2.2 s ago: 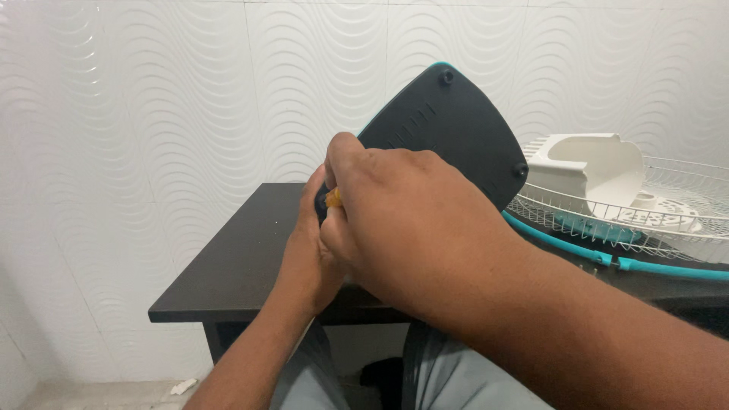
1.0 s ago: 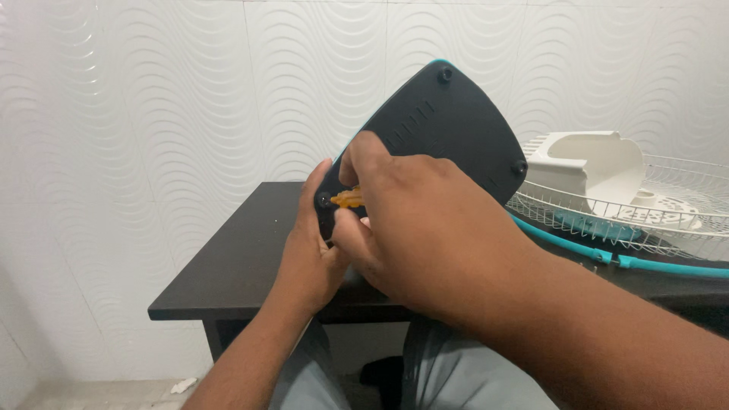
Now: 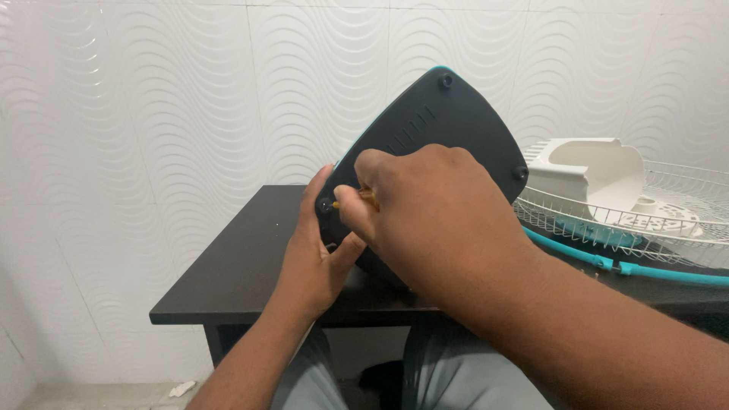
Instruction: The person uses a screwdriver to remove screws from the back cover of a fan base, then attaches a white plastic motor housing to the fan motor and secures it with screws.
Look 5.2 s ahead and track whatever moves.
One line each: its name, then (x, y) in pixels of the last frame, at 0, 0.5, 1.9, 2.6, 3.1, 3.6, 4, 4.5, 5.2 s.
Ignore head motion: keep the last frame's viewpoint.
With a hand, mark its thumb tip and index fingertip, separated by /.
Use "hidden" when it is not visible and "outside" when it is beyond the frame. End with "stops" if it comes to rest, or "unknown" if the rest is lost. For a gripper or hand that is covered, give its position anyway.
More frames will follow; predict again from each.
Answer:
turquoise table fan body with motor: (439, 142) (438, 152) (416, 206) (343, 213) (325, 228) (346, 236) (315, 203) (264, 208) (224, 213)
yellow screwdriver: (364, 199) (339, 206) (554, 170) (455, 259) (424, 280) (376, 257) (451, 249) (503, 211) (501, 206)
left hand: (374, 232)/(327, 169) (375, 228)/(326, 170) (318, 178)/(313, 161) (245, 162)/(247, 161) (227, 156)/(225, 155) (384, 180)/(246, 137) (319, 194)/(234, 152) (218, 113)/(172, 69) (466, 304)/(434, 214)
right hand: (339, 197)/(379, 207) (346, 215)/(376, 221) (544, 191)/(565, 141) (414, 251)/(437, 270) (369, 275)/(397, 289) (322, 312)/(357, 301) (416, 261)/(433, 242) (481, 241)/(488, 237) (506, 243)/(493, 234)

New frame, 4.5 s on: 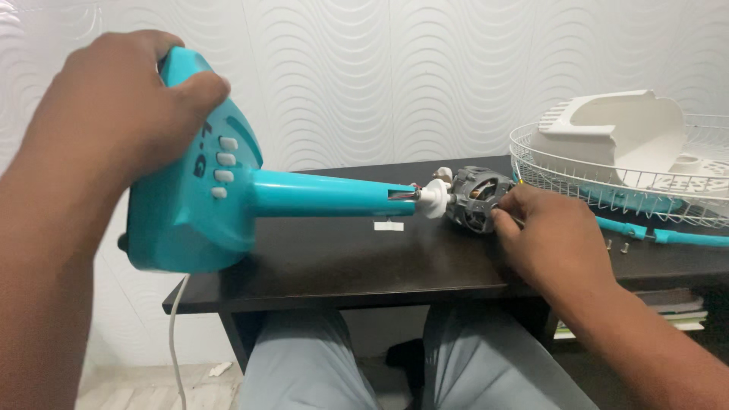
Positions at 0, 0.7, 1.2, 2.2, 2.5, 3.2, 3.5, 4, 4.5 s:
turquoise table fan body with motor: (262, 191) (218, 198) (249, 187) (257, 187) (257, 185) (252, 189) (250, 186) (226, 188) (218, 189)
yellow screwdriver: (521, 182) (514, 176) (664, 38) hidden hidden (519, 89) (519, 102) (520, 122) (538, 122)
round white slotted motor cover: (697, 171) (697, 171) (697, 171) outside outside (496, 144) (487, 165) (478, 169) (485, 181)
left hand: (207, 94)/(158, 51) (476, 284)/(442, 189) (458, 231)/(431, 175) (458, 225)/(431, 198) (456, 221)/(428, 200) (450, 225)/(431, 192) (443, 227)/(441, 184) (412, 220)/(364, 213) (406, 237)/(360, 220)
right hand: (496, 217)/(505, 212) (520, 216)/(506, 207) (625, 68)/(637, 84) unknown

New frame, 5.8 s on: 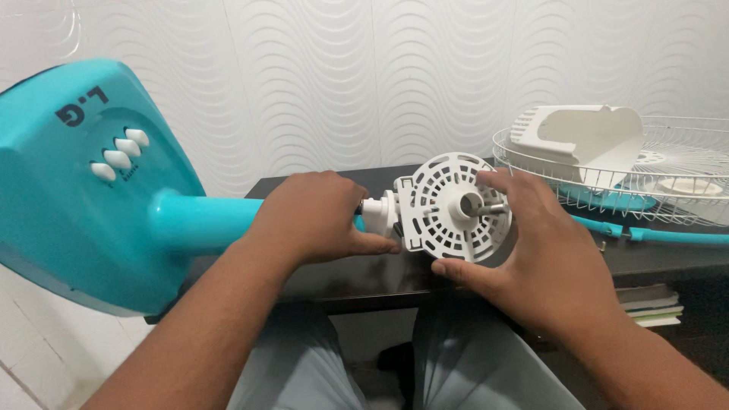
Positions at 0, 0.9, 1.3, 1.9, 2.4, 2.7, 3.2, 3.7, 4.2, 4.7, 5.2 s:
turquoise table fan body with motor: (188, 223) (196, 212) (204, 208) (201, 201) (202, 192) (212, 166) (230, 149) (217, 134) (228, 181) (252, 157) (249, 169)
yellow screwdriver: hidden hidden hidden hidden hidden (472, 116) (544, 149) (507, 150) (478, 151) stops
round white slotted motor cover: (458, 208) (451, 231) (453, 224) (453, 218) (444, 182) (435, 161) (493, 182) (435, 129) (427, 183) (426, 177) (428, 188)
left hand: (392, 258)/(346, 226) (349, 270)/(343, 217) (408, 275)/(404, 184) (388, 240)/(405, 187) (399, 233)/(382, 218) (402, 208)/(397, 215) (455, 219)/(415, 203) (396, 182)/(378, 185) (391, 224)/(377, 229) (386, 215)/(367, 211) (380, 240)/(352, 211)
right hand: (439, 277)/(488, 175) (468, 210)/(482, 171) (452, 210)/(491, 175) (430, 237)/(501, 160) (428, 191)/(491, 140) (420, 158)/(454, 147) (468, 162)/(507, 137) (407, 128)/(465, 107) (425, 212)/(467, 165) (432, 224)/(475, 155) (435, 227)/(473, 162)

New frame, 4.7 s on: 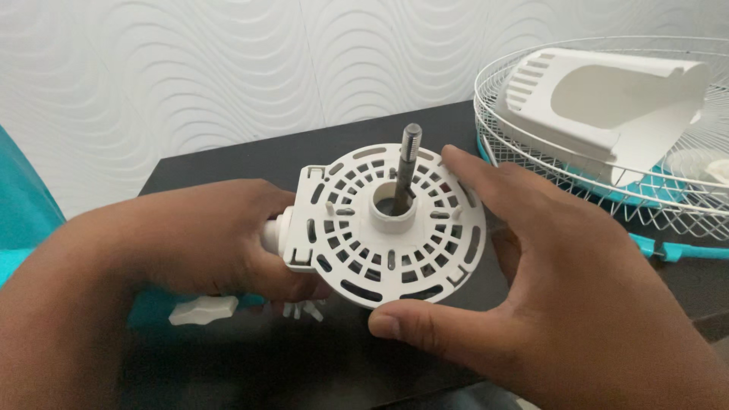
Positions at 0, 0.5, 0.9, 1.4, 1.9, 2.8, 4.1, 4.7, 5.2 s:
turquoise table fan body with motor: (20, 245) (35, 259) (21, 283) (26, 283) (26, 282) (59, 237) (29, 284) (18, 297) (25, 296)
yellow screwdriver: (486, 181) (490, 176) (517, 238) (523, 246) (543, 239) (725, 219) (691, 147) (595, 94) (564, 133)
round white slotted motor cover: (390, 224) (394, 244) (396, 238) (401, 240) (400, 239) (399, 234) (407, 237) (411, 236) (417, 235)
small silver screw: (653, 292) (653, 292) (653, 292) (653, 292) (653, 292) (653, 292) (590, 238) (509, 168) (470, 219)
left hand: (324, 299)/(299, 275) (317, 343)/(281, 265) (327, 339)/(300, 279) (327, 340)/(296, 279) (319, 338)/(294, 285) (326, 337)/(301, 283) (330, 336)/(307, 286) (334, 336)/(308, 279) (341, 338)/(318, 275)
right hand: (401, 331)/(472, 174) (406, 337)/(468, 184) (406, 332)/(479, 184) (410, 329)/(482, 188) (435, 312)/(506, 160) (654, 280)/(653, 257) (602, 239)/(619, 227) (527, 182)/(532, 158) (484, 222)/(500, 206)

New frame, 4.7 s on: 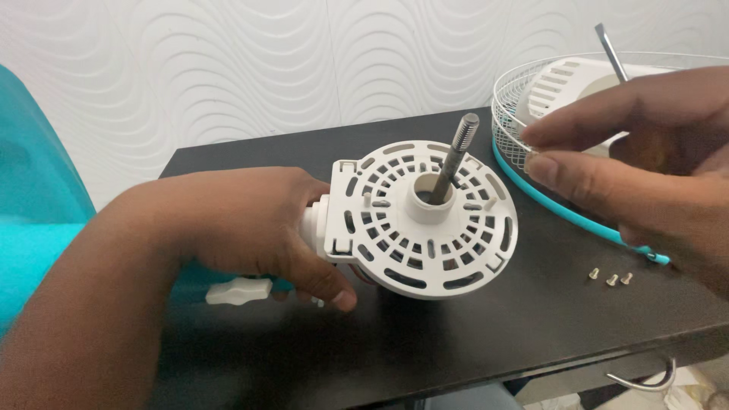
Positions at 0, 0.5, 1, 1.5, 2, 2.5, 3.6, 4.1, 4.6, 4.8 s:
yellow screwdriver: (623, 80) (589, 117) (585, 115) (580, 118) (565, 126) (575, 124) (574, 125) (568, 122) (570, 117) (569, 110)
round white slotted motor cover: (426, 216) (432, 216) (437, 215) (437, 215) (434, 215) (438, 217) (441, 220) (443, 217) stops
small silver screw: (530, 151) (489, 201) (486, 200) (485, 205) (479, 203) (488, 202) (488, 200) stops
left hand: (346, 311)/(319, 255) (353, 313)/(329, 253) (347, 308)/(329, 256) (354, 310)/(334, 253) (349, 310)/(331, 258) (354, 311)/(332, 255) (355, 310)/(326, 258) (354, 309)/(329, 250) (358, 306)/(337, 254) (355, 306)/(337, 258)
right hand: (547, 167)/(550, 145) (500, 206)/(516, 191) (492, 213)/(508, 187) (496, 212)/(510, 185) (491, 220)/(502, 201) (503, 212)/(522, 199) (510, 206)/(513, 197) (516, 216)/(531, 209) (499, 217)/(529, 200) (498, 212)/(515, 188)

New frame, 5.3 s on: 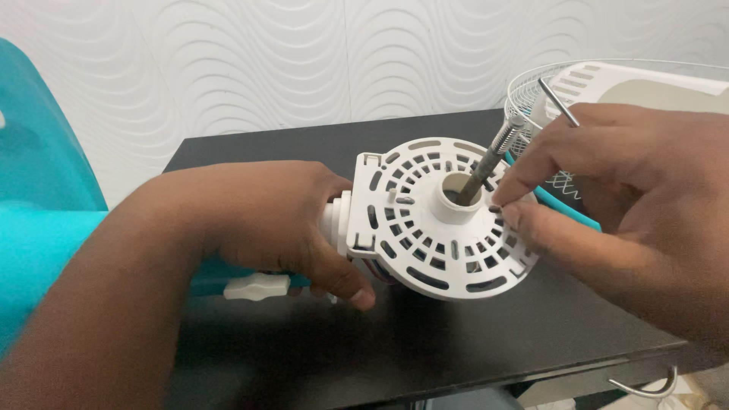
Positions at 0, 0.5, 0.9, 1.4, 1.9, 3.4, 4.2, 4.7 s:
turquoise table fan body with motor: (46, 239) (44, 241) (46, 239) (46, 235) (38, 243) (33, 241) (28, 241) (23, 242)
yellow screwdriver: (576, 125) (560, 123) (569, 118) (562, 118) hidden (614, 116) (606, 58) (581, 108)
right hand: (486, 215)/(500, 193) (506, 217)/(523, 198) (506, 210)/(515, 189) (509, 217)/(532, 201) (494, 220)/(511, 199) (604, 148)/(606, 68) (638, 100)/(631, 87) (612, 74)/(569, 76)

